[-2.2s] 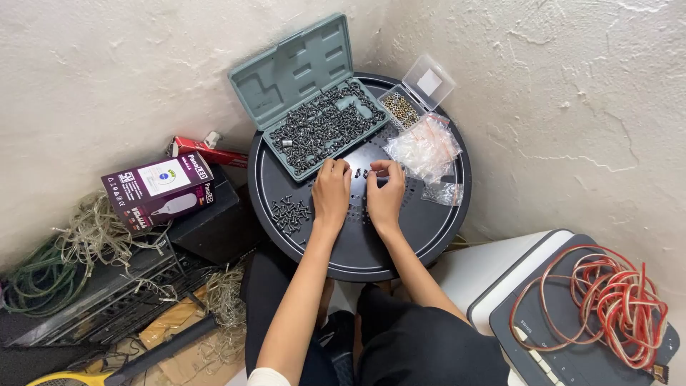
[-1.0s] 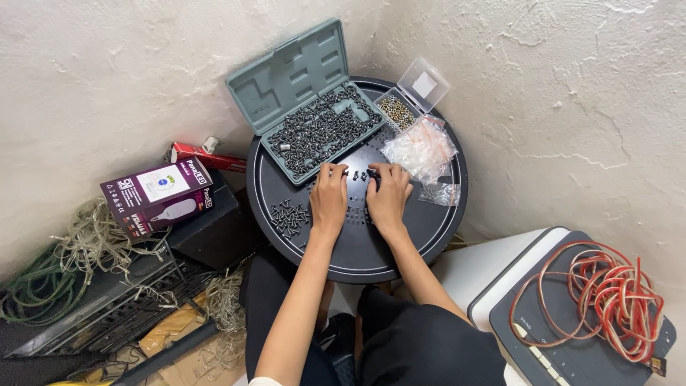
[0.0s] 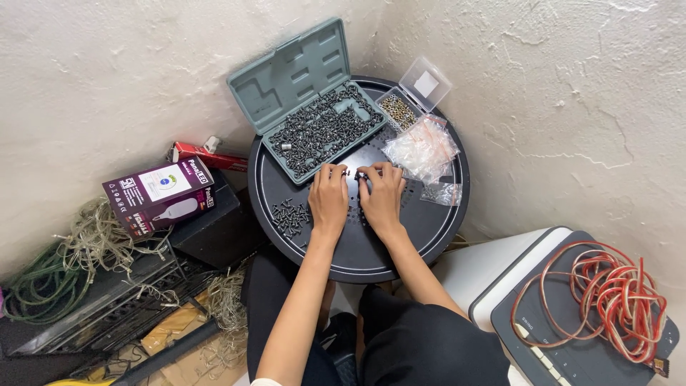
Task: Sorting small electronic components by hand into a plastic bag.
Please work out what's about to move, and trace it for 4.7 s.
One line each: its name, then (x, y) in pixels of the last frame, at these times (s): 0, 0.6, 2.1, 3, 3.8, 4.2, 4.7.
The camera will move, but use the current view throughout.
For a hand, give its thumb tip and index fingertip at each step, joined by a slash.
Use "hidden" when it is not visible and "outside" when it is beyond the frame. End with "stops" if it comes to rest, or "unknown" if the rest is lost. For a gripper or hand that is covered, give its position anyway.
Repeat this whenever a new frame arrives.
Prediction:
right hand: (362, 180)/(361, 175) (362, 180)/(360, 175) (376, 176)/(375, 174) (362, 178)/(360, 173) (357, 182)/(355, 177) (357, 183)/(354, 172) (391, 174)/(382, 164)

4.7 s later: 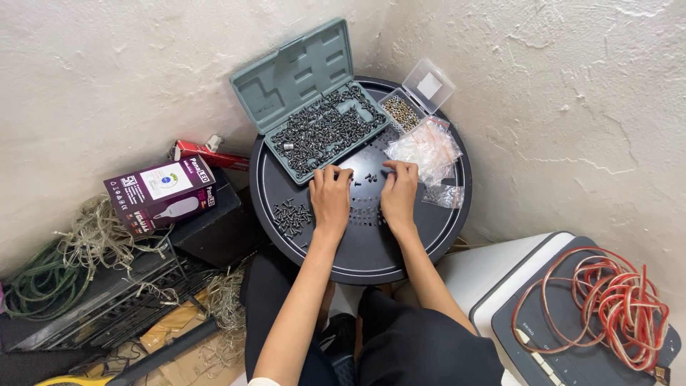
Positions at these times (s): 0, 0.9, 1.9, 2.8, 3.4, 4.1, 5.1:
left hand: (347, 180)/(350, 175) (350, 181)/(351, 174) (350, 188)/(357, 180) (369, 187)/(368, 185) (374, 178)/(374, 174) (349, 174)/(353, 167) (355, 185)/(356, 174)
right hand: (393, 176)/(384, 166) (386, 191)/(384, 179) (383, 177)/(383, 173) stops

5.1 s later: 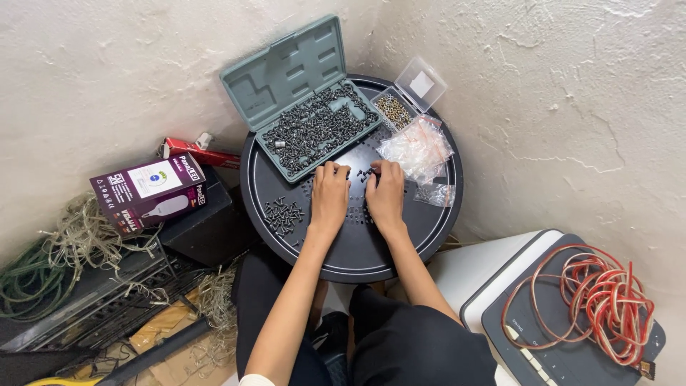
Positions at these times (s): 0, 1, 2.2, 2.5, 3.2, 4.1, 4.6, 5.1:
left hand: (347, 184)/(348, 172) (293, 206)/(293, 200) (305, 205)/(299, 203) (334, 189)/(328, 186) (341, 181)/(340, 175) (389, 168)/(384, 158) (413, 151)/(406, 148) (415, 141)/(409, 139)
right hand: (374, 177)/(372, 168) (306, 217)/(296, 213) (317, 199)/(319, 200) (340, 181)/(337, 181) (372, 174)/(365, 170) (409, 171)/(421, 157) (416, 168)/(420, 155) (411, 168)/(416, 161)

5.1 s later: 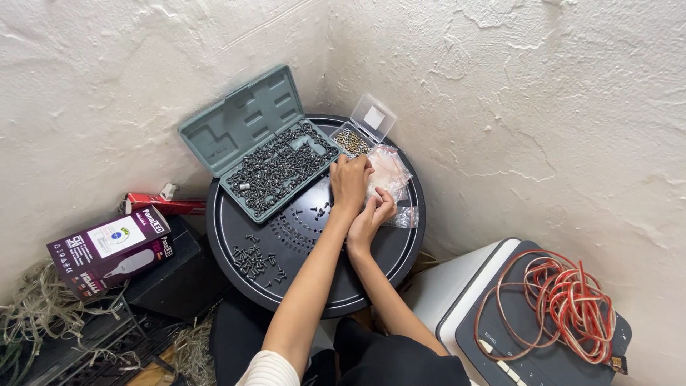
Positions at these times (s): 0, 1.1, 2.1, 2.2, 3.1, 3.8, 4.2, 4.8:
small clear plastic bag: hidden (366, 165) (325, 190) (321, 193) (314, 197) (304, 202) (304, 204) (297, 202)
left hand: (374, 171)/(368, 170) (363, 166)/(362, 166) (315, 193)/(314, 195) (310, 193)/(309, 195) (301, 190)/(289, 183) (286, 189)/(283, 196) (286, 188)/(284, 195) (270, 185)/(272, 192)
right hand: (372, 197)/(376, 190) (387, 167)/(398, 174) (339, 184)/(336, 172) (334, 185)/(333, 179) (323, 192)/(325, 192) (310, 201)/(318, 200) (316, 198)/(317, 206) (305, 208)/(313, 209)

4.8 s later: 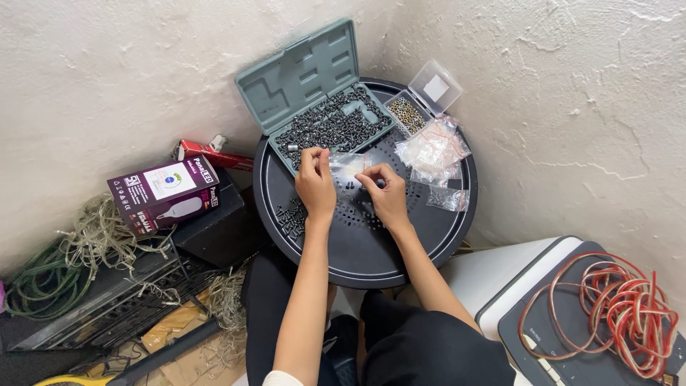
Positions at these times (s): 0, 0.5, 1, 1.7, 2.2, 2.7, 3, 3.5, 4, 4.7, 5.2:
small clear plastic bag: (347, 168) (365, 163) (357, 169) (329, 161) (362, 165) (341, 166) (341, 166) (358, 168) (357, 172) (344, 166) (365, 174)
left hand: (324, 147)/(324, 155) (369, 169)/(371, 150) (371, 175)/(369, 153) (319, 149)/(331, 134) (369, 162)/(372, 152) (336, 148)/(351, 141) (335, 148)/(351, 140) (354, 155)/(364, 148) (356, 157)/(371, 154) (335, 149)/(354, 141) (368, 163)/(379, 159)
right hand: (355, 175)/(362, 177) (371, 165)/(369, 169) (372, 166)/(365, 167) (352, 181)/(351, 182) (392, 158)/(386, 157) (363, 175)/(364, 173) (362, 183)/(361, 182) (383, 161)/(379, 158) (396, 162)/(391, 157) (370, 181)/(365, 180) (388, 157)/(390, 154)

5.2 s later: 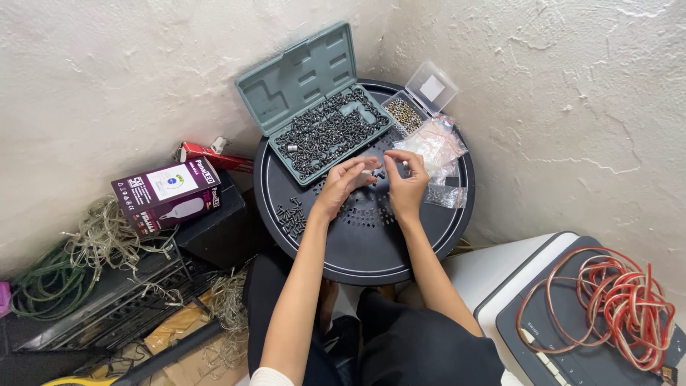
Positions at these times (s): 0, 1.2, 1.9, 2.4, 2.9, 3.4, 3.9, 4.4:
small clear plastic bag: (362, 174) (345, 170) (364, 178) (346, 172) (346, 172) (359, 178) (352, 175) (351, 174)
left hand: (364, 163)/(375, 159) (342, 151)/(357, 146) (369, 168)/(380, 165) (340, 152)/(357, 148) (341, 152)/(358, 148) (361, 161)/(375, 161) (346, 155)/(361, 151) (343, 154)/(359, 149)
right hand: (385, 157)/(386, 154) (383, 176)/(379, 169) (381, 164)/(381, 156) (380, 172)/(375, 169) (381, 172)/(377, 171) (388, 158)/(383, 156) (379, 171)/(381, 166) (379, 183)/(380, 181)

